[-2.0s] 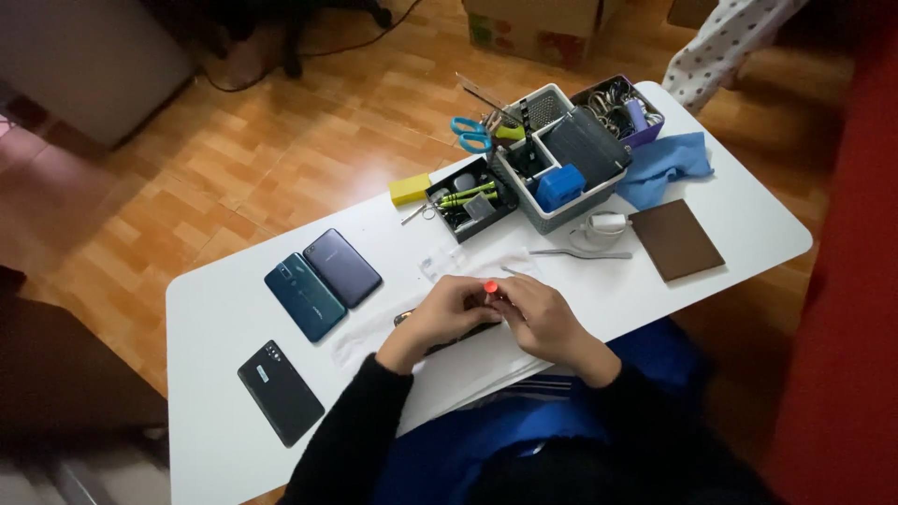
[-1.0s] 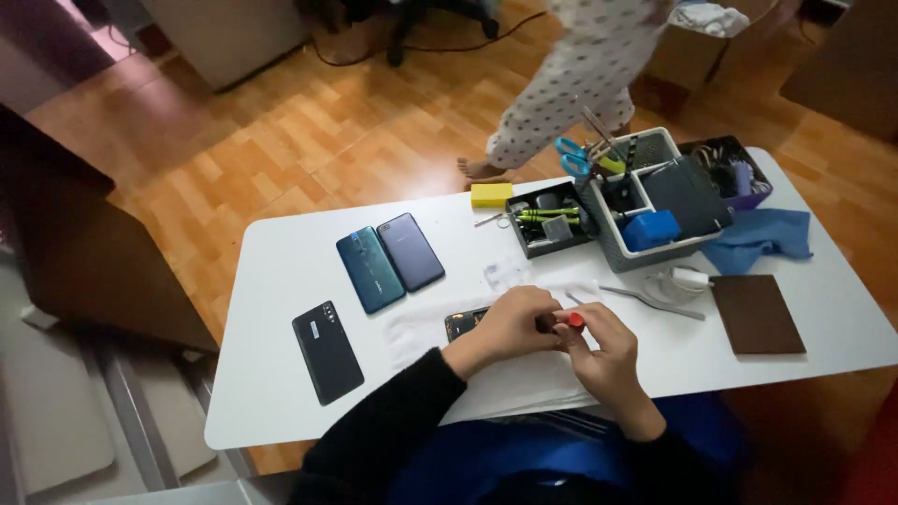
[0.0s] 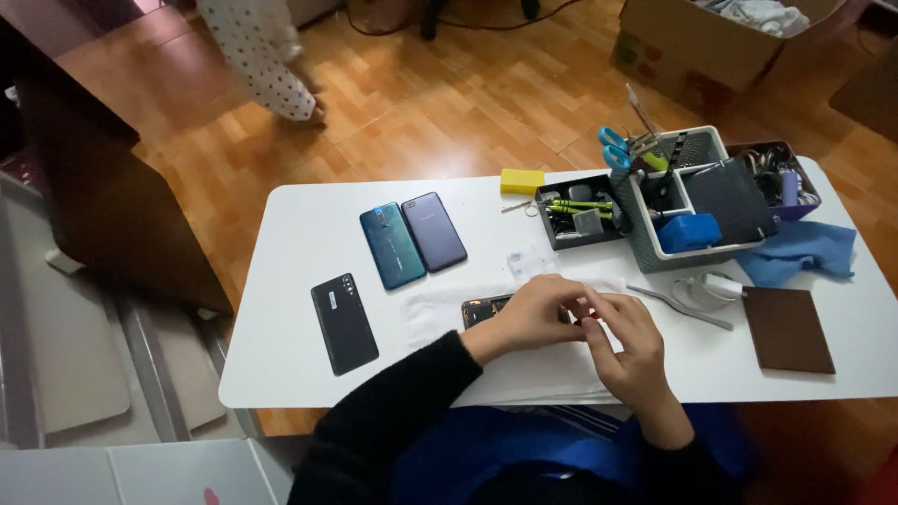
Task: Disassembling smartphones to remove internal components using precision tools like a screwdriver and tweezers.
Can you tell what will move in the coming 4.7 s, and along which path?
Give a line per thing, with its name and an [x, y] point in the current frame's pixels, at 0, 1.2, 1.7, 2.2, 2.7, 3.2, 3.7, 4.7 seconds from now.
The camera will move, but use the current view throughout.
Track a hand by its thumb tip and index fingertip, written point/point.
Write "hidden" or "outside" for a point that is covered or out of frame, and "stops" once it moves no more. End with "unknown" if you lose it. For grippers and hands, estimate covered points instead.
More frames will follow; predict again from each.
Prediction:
red precision screwdriver: [584, 310] [573, 313] [578, 314] [572, 316] [581, 314] [583, 311] [581, 312] [616, 322]
left hand: [600, 336]/[593, 316] [594, 332]/[600, 315] [590, 326]/[603, 319] [589, 329]/[598, 315] [586, 331]/[579, 317] [588, 330]/[585, 313] [588, 333]/[578, 313] [565, 327]/[561, 324]
right hand: [589, 316]/[586, 286] [593, 313]/[585, 283] [598, 313]/[593, 284] [590, 316]/[583, 287] [591, 311]/[583, 282] [593, 308]/[585, 278] [588, 307]/[580, 277] [653, 296]/[653, 278]

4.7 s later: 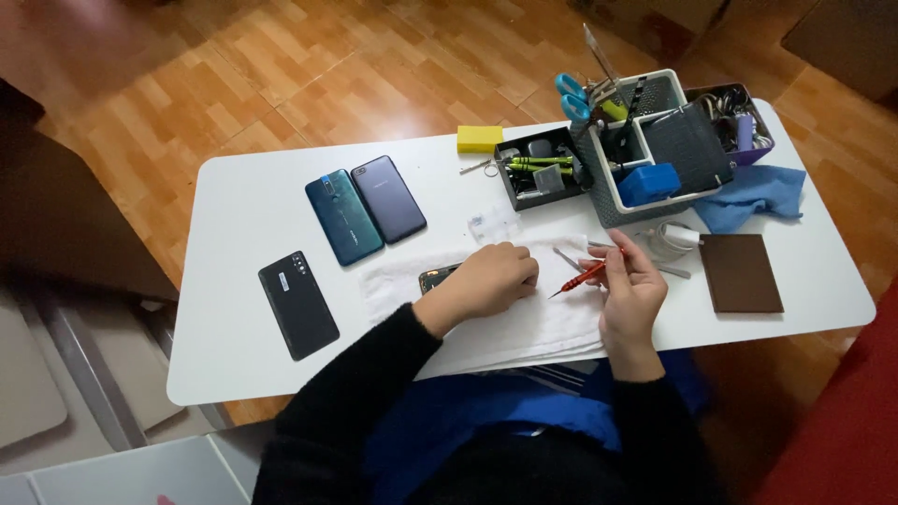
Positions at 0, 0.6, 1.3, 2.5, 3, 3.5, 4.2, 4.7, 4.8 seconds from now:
red precision screwdriver: [579, 279] [575, 280] [579, 276] [575, 266] [575, 268] [573, 268] [561, 241] [545, 233] [554, 242]
opened black smartphone with orange flex cables: [474, 281] [480, 282] [480, 282] [498, 279] [501, 281] [501, 280] [501, 281] [494, 280] [493, 280]
left hand: [529, 289]/[525, 285] [524, 237]/[516, 235] [509, 220]/[506, 223] [529, 295]/[529, 245] [531, 297]/[529, 247] [531, 300]/[530, 249] [530, 298]/[532, 248] [537, 261]/[543, 240] [543, 264]/[544, 248]
right hand: [615, 251]/[615, 232] [606, 250]/[605, 232] [604, 249]/[603, 231] [563, 261]/[558, 258] [565, 261]/[561, 261] [567, 262]/[562, 262] [547, 247]/[547, 250] [531, 251]/[533, 225] [529, 245]/[536, 224]

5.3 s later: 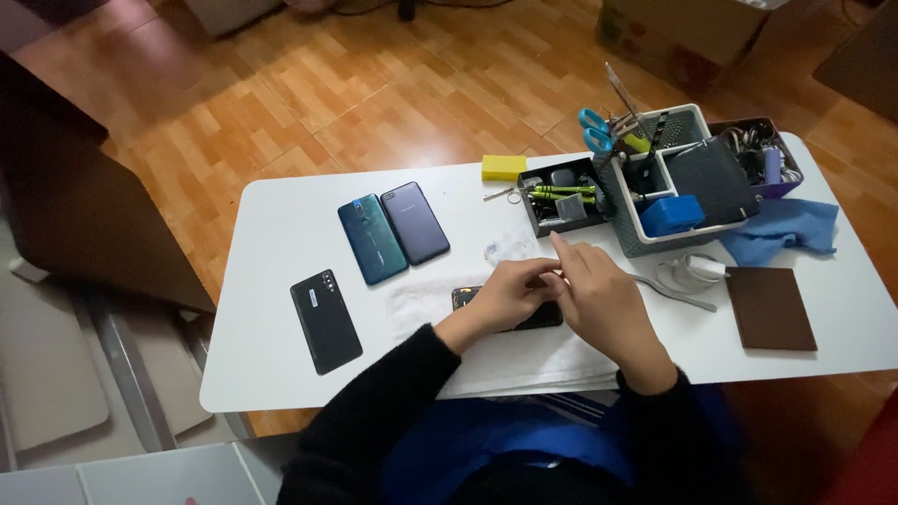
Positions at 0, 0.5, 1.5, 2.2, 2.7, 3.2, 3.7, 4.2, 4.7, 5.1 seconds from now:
red precision screwdriver: hidden hidden hidden hidden hidden hidden [554, 280] [557, 272] [594, 270] [586, 273]
left hand: [557, 290]/[567, 269] [556, 287]/[558, 277] [556, 295]/[550, 284] [555, 291]/[554, 272] [557, 290]/[561, 281] [554, 287]/[560, 278] [553, 288]/[550, 273] [547, 291]/[544, 276] [542, 295]/[543, 289] [540, 290]/[539, 290]
right hand: [551, 273]/[552, 236] [557, 267]/[552, 226] [550, 273]/[537, 251] [548, 271]/[543, 247] [551, 269]/[545, 246] [551, 270]/[543, 245] [555, 268]/[546, 242] [547, 270]/[545, 242] [607, 258]/[626, 232] [597, 258]/[614, 231]

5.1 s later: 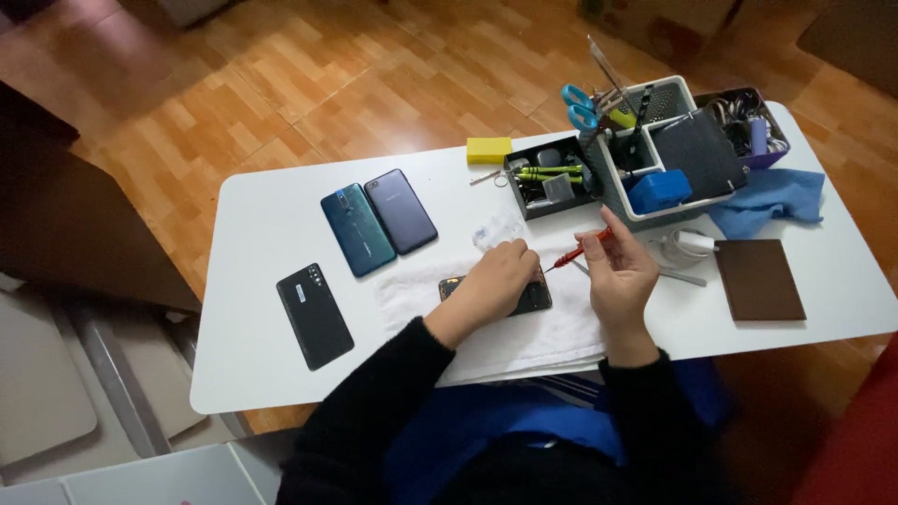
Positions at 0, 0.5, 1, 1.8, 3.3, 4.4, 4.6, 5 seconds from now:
right hand: [585, 237]/[601, 209] [582, 238]/[596, 209] [578, 239]/[591, 211] [576, 238]/[588, 211] stops

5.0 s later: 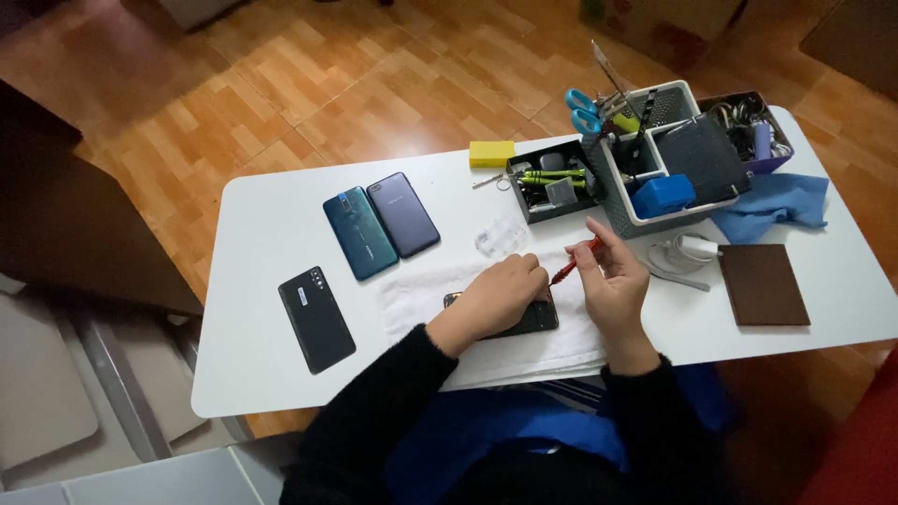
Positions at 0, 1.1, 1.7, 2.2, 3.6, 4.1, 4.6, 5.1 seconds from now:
left hand: [535, 290]/[533, 288] [535, 293]/[534, 290] [538, 294]/[533, 292] [528, 292]/[529, 290] [514, 235]/[522, 219] [514, 236]/[519, 216] [517, 241]/[523, 228] [539, 265]/[535, 259]
right hand: [579, 246]/[588, 220] [574, 246]/[582, 226] [574, 247]/[582, 226] [576, 246]/[583, 225] [571, 248]/[578, 229] [570, 249]/[577, 230] [559, 257]/[582, 226] [564, 262]/[574, 234]

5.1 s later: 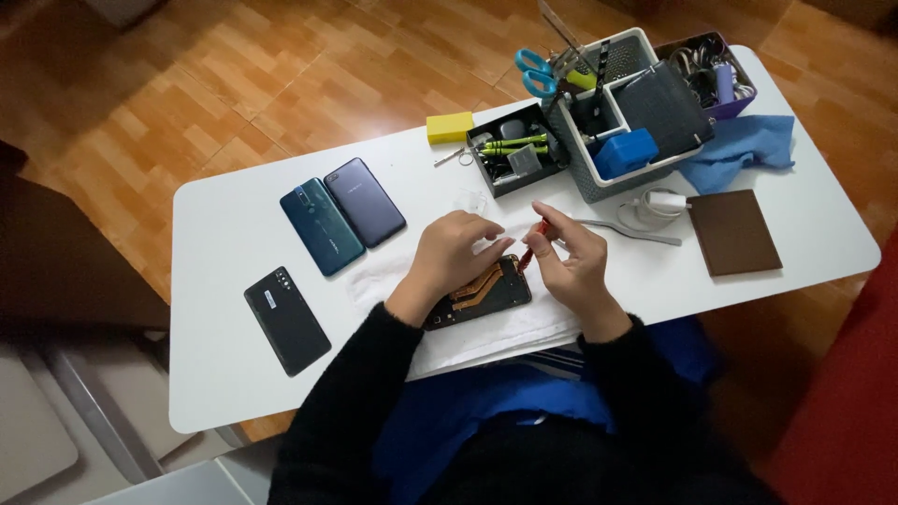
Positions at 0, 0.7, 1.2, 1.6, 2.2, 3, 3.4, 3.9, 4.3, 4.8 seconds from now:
left hand: [506, 239]/[501, 233] [503, 247]/[501, 242] [517, 269]/[527, 248] [521, 283]/[519, 272] [533, 286]/[532, 265] [529, 284]/[530, 253] [533, 281]/[529, 276] [528, 282]/[516, 267] [533, 288]/[519, 264] [525, 277]/[530, 266]
right hand: [528, 233]/[535, 203] [525, 236]/[529, 207] [515, 245]/[514, 219] [524, 259]/[506, 236] [520, 264]/[505, 243] [520, 265]/[505, 243] [522, 264]/[507, 241] [521, 266]/[506, 241] [522, 265]/[508, 241] [525, 261]/[511, 241]

